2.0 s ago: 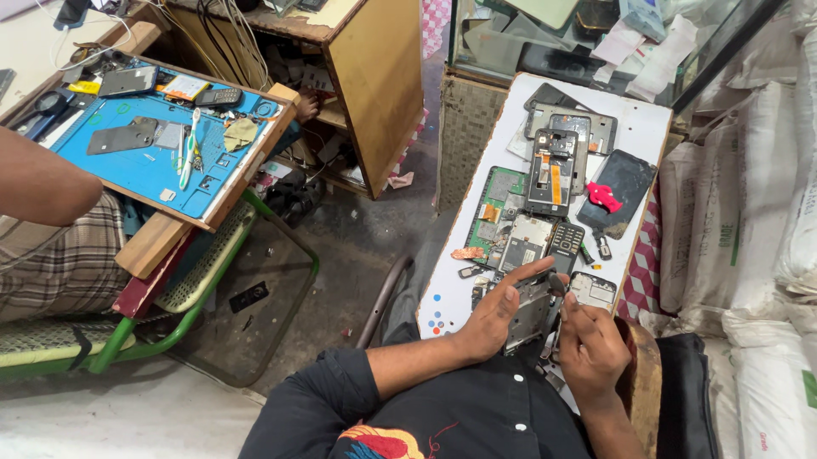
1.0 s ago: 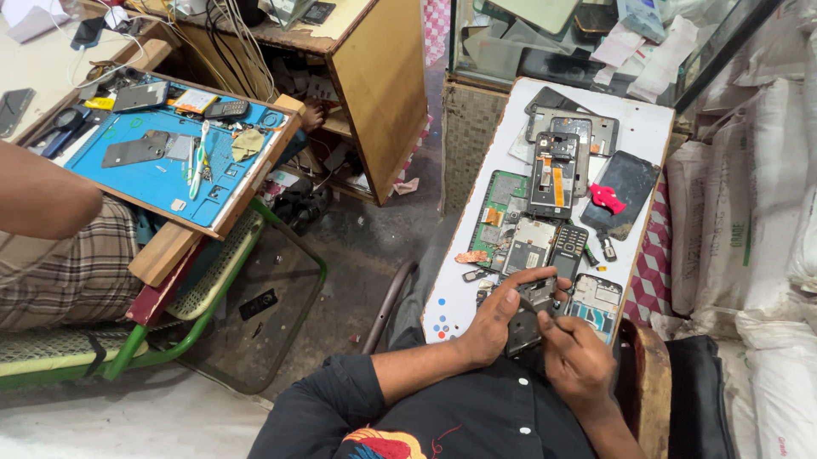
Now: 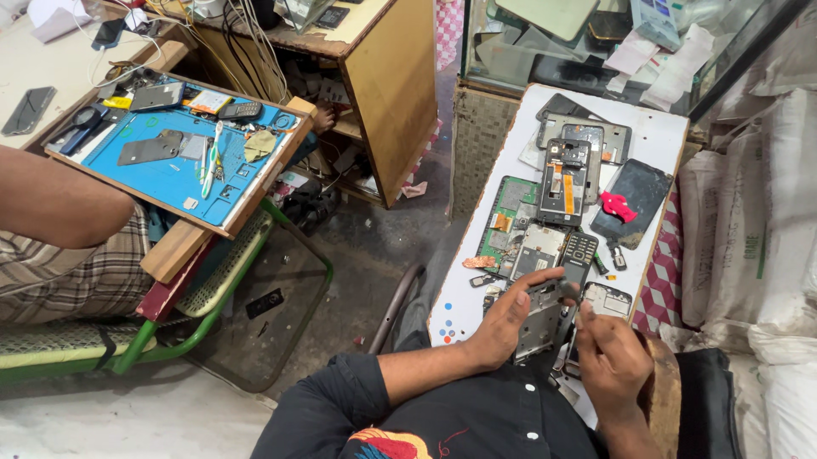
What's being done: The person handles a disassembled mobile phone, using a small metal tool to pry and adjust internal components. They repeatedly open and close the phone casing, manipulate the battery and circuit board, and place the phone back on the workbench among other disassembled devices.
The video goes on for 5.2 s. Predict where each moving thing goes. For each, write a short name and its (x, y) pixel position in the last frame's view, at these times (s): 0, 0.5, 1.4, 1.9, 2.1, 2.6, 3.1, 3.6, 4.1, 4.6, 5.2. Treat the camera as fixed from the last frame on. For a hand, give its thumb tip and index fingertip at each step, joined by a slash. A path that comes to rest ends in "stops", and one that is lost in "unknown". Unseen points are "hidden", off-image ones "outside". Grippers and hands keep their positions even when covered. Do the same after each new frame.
black and white toothbrush: (577, 300) (552, 313) (569, 295) (554, 297) (569, 291) (557, 285) (581, 318) (649, 321) (680, 312) (672, 297) (696, 216)
silver metal phone frame: (539, 320) (538, 322) (540, 319) (537, 316) (532, 314) (532, 314) (526, 291) (597, 293) (629, 279) (618, 270) (664, 186)
left hand: (524, 293)/(562, 273) (526, 296)/(564, 275) (520, 283)/(562, 272) (515, 278)/(557, 269) (508, 273)/(546, 268) (514, 272)/(546, 267) (482, 239)/(519, 237) (529, 280)/(536, 260) (518, 293)/(517, 248) (517, 302)/(516, 250) (511, 300)/(515, 260)
right hand: (579, 320)/(583, 301) (560, 330)/(557, 314) (574, 316)/(574, 298) (562, 318)/(561, 300) (570, 313)/(570, 296) (560, 313)/(558, 295) (561, 327)/(567, 310) (621, 315)/(613, 318) (653, 304)/(637, 302) (647, 295)/(632, 292) (683, 201)/(680, 206)

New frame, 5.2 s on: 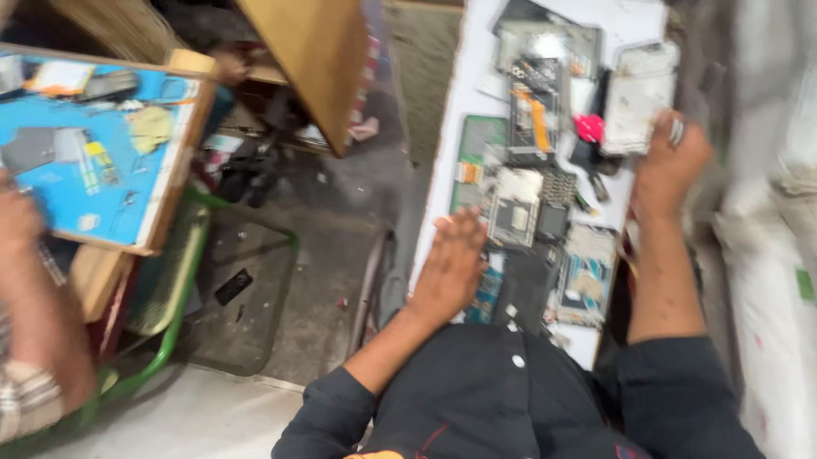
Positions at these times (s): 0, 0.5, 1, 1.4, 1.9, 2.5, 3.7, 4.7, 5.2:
black and white toothbrush: (677, 131) (727, 103) (684, 108) (656, 105) (675, 123) (717, 185) (677, 176) hidden hidden
silver metal phone frame: (638, 98) (683, 73) (630, 96) (620, 99) (611, 136) stops
left hand: (485, 264)/(483, 222) (482, 267)/(480, 226) (485, 266)/(481, 224) (486, 267)/(480, 225) (483, 266)/(476, 222) (481, 258)/(454, 215) (479, 255)/(457, 212) (480, 249)/(458, 205) (479, 247)/(459, 204)
right hand: (662, 117)/(658, 122) (704, 103)/(701, 103) (663, 115)/(664, 115) (649, 119)/(656, 128) (665, 129)/(666, 139) (692, 186)/(678, 192) (652, 188)/(645, 192) (662, 186)/(639, 175) (662, 192)/(640, 192)

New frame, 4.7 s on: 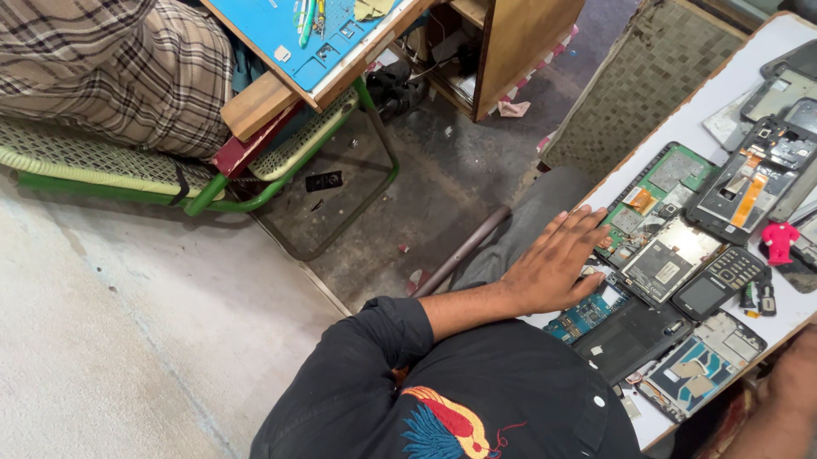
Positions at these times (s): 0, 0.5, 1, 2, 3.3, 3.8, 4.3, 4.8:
black and white toothbrush: hidden hidden hidden (804, 310) (800, 311) (798, 312) (795, 313) outside
opened smartphone with black battery: (670, 259) (670, 259) (670, 259) (670, 259) (670, 259) (664, 265) (668, 301) (654, 307)
left hand: (601, 278)/(605, 225) (601, 276)/(606, 224) (600, 279)/(606, 227) (610, 269)/(614, 209) (628, 312)/(638, 301) (630, 303)/(645, 294) (643, 328)/(649, 314) (619, 268)/(615, 257)
right hand: outside/(792, 294) (812, 325)/(778, 311) (813, 320)/(788, 297) (770, 312)/(760, 326) (771, 305)/(756, 313) (770, 307)/(755, 315) (767, 309)/(754, 319) (816, 339)/(791, 330)

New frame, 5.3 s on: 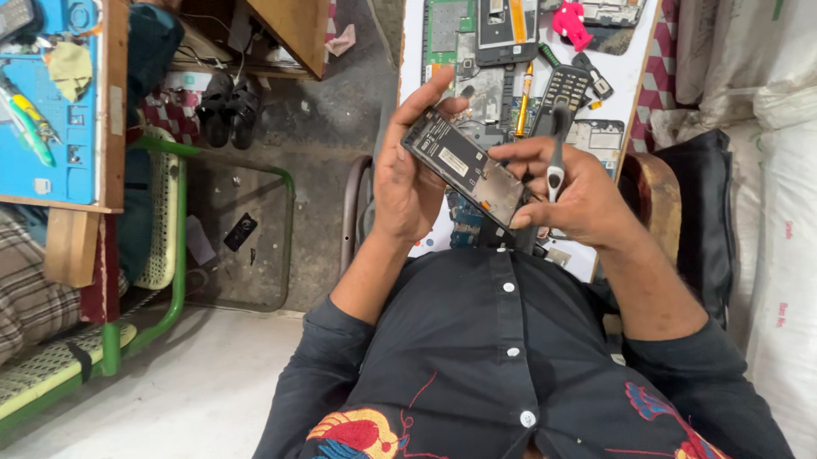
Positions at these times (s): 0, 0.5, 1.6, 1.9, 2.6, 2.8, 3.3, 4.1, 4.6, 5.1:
black and white toothbrush: (557, 163) (576, 177) (513, 177) (537, 162) (551, 143) (531, 166) (543, 143) (555, 160) (608, 152) (620, 162)
opened smartphone with black battery: (467, 168) (492, 147) (486, 153) (494, 170) (504, 178) (502, 177) (503, 178) (514, 189) (555, 189) (572, 180)
left hand: (398, 159)/(433, 92) (459, 157)/(517, 124) (431, 149)/(517, 153) (449, 154)/(519, 185) (462, 162)/(526, 181) (462, 161)/(523, 180) (466, 162)/(524, 184) (484, 184)/(533, 205) (530, 186)/(564, 187) (557, 210)/(578, 160)
right hand: (513, 227)/(498, 158) (517, 189)/(532, 149) (532, 184)/(507, 173) (553, 178)/(524, 158) (569, 170)/(550, 139) (551, 183)/(528, 155) (563, 172)/(547, 141) (576, 177)/(561, 159) (625, 180)/(619, 163) (642, 186)/(632, 175)

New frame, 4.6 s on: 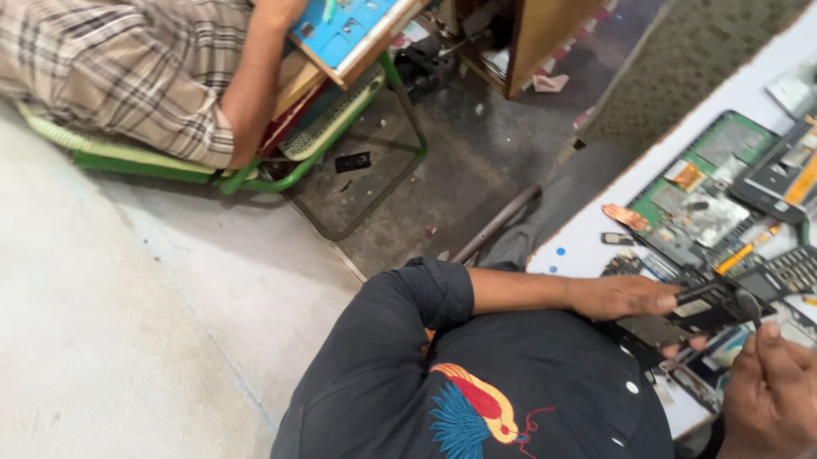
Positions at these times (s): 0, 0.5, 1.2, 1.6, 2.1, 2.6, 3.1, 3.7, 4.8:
black and white toothbrush: (757, 319) (761, 335) (725, 310) (725, 304) (731, 307) (712, 313) (689, 318) (714, 317) (687, 312)
opened smartphone with black battery: (683, 316) (718, 321) (681, 321) (674, 314) (683, 321) (684, 320) (679, 319) (679, 324) (663, 314)
left hand: (670, 299)/(690, 320) (693, 336)/(739, 309) (694, 317)/(732, 286) (658, 260)/(724, 266) (669, 277)/(723, 285) (670, 281)/(719, 282) (662, 281)/(717, 285) (660, 286)/(718, 286) (639, 281)/(697, 278)
right hand: (755, 351)/(763, 335) (768, 367)/(769, 353) (716, 335)/(720, 327) (709, 329)/(715, 312) (726, 333)/(721, 323) (720, 338)/(720, 341) (699, 339)/(705, 321) (713, 334)/(712, 326) (694, 328)/(705, 313)

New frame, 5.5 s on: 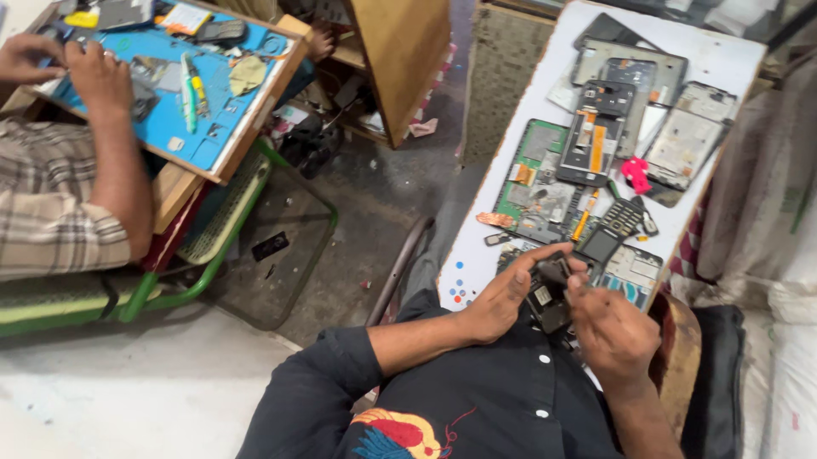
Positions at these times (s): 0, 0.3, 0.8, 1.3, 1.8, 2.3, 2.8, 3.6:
black and white toothbrush: (567, 279) (580, 273) (568, 283) (594, 271) (575, 287) (570, 282) (597, 268) (586, 261)
left hand: (520, 271)/(568, 246) (523, 269)/(570, 247) (533, 265)/(577, 249) (534, 265)/(576, 248) (530, 264)/(573, 248) (531, 268)/(572, 250) (536, 265)/(573, 249) (523, 244)/(548, 235)
right hand: (577, 291)/(578, 285) (588, 289)/(588, 279) (575, 295)/(579, 284) (591, 292)/(590, 285) (583, 291)/(590, 292) (577, 294)/(578, 285) (591, 290)/(594, 278) (592, 282)/(595, 273)

